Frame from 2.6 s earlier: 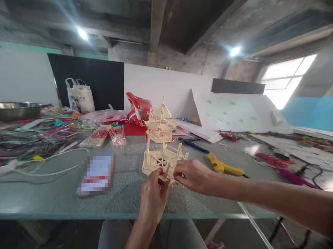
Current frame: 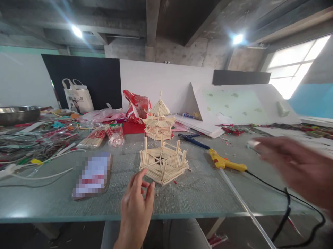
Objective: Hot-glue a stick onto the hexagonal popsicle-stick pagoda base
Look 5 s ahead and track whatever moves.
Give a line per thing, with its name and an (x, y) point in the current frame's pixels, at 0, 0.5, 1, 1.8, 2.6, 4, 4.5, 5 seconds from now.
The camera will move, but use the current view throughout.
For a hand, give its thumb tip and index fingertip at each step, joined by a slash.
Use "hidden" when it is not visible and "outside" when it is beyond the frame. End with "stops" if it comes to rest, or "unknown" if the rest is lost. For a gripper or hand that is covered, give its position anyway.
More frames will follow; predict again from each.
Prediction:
left hand: (150, 183)/(146, 171) (162, 181)/(158, 169) (166, 183)/(169, 175) (166, 180)/(169, 175) (167, 179)/(166, 177) unknown

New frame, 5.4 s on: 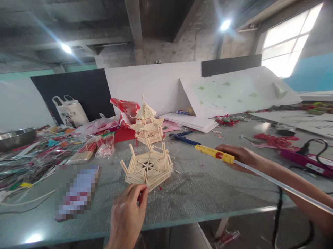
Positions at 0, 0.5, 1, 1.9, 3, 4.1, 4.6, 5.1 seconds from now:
yellow hot glue gun: (217, 154) (188, 182) (176, 186) (175, 184) (178, 182) (217, 162) (202, 154) (206, 156)
left hand: (145, 190)/(146, 191) (146, 188)/(146, 190) (146, 188)/(145, 190) (146, 187)/(145, 190) (146, 187)/(146, 190) (145, 190)/(145, 193) (135, 196)/(137, 198) (129, 196)/(133, 199)
right hand: (223, 161)/(216, 157) (196, 201)/(190, 188) (184, 206)/(182, 195) (182, 202)/(183, 194) (183, 199)/(188, 192) (219, 169)/(220, 167) (208, 157)/(203, 154) (150, 183)/(149, 186)

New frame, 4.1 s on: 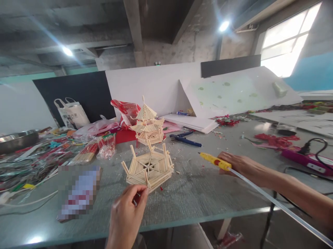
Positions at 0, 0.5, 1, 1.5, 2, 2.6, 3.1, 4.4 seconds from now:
hexagonal wooden stick base: (149, 170) (149, 170) (149, 170) (149, 170) (149, 170) (149, 170) (150, 169) (156, 167)
yellow hot glue gun: (217, 162) (203, 154) (207, 156) stops
left hand: (146, 191)/(146, 193) (136, 196)/(138, 199) (130, 196)/(134, 199) (132, 197)/(136, 199) (133, 198)/(137, 199) (120, 165)/(124, 163) (123, 174)/(131, 170) (138, 159)/(137, 159)
right hand: (219, 169)/(221, 167) (209, 157)/(204, 154) (151, 183)/(150, 186) (147, 185)/(150, 190) (152, 183)/(150, 186) (163, 209)/(159, 199) (158, 205)/(156, 191) (179, 185)/(173, 185)

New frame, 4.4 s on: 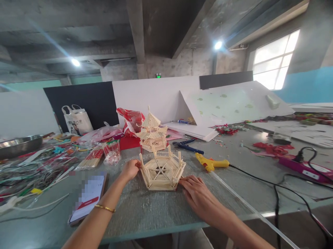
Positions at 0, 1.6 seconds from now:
right hand: (185, 190)/(179, 191) (209, 185)/(215, 200)

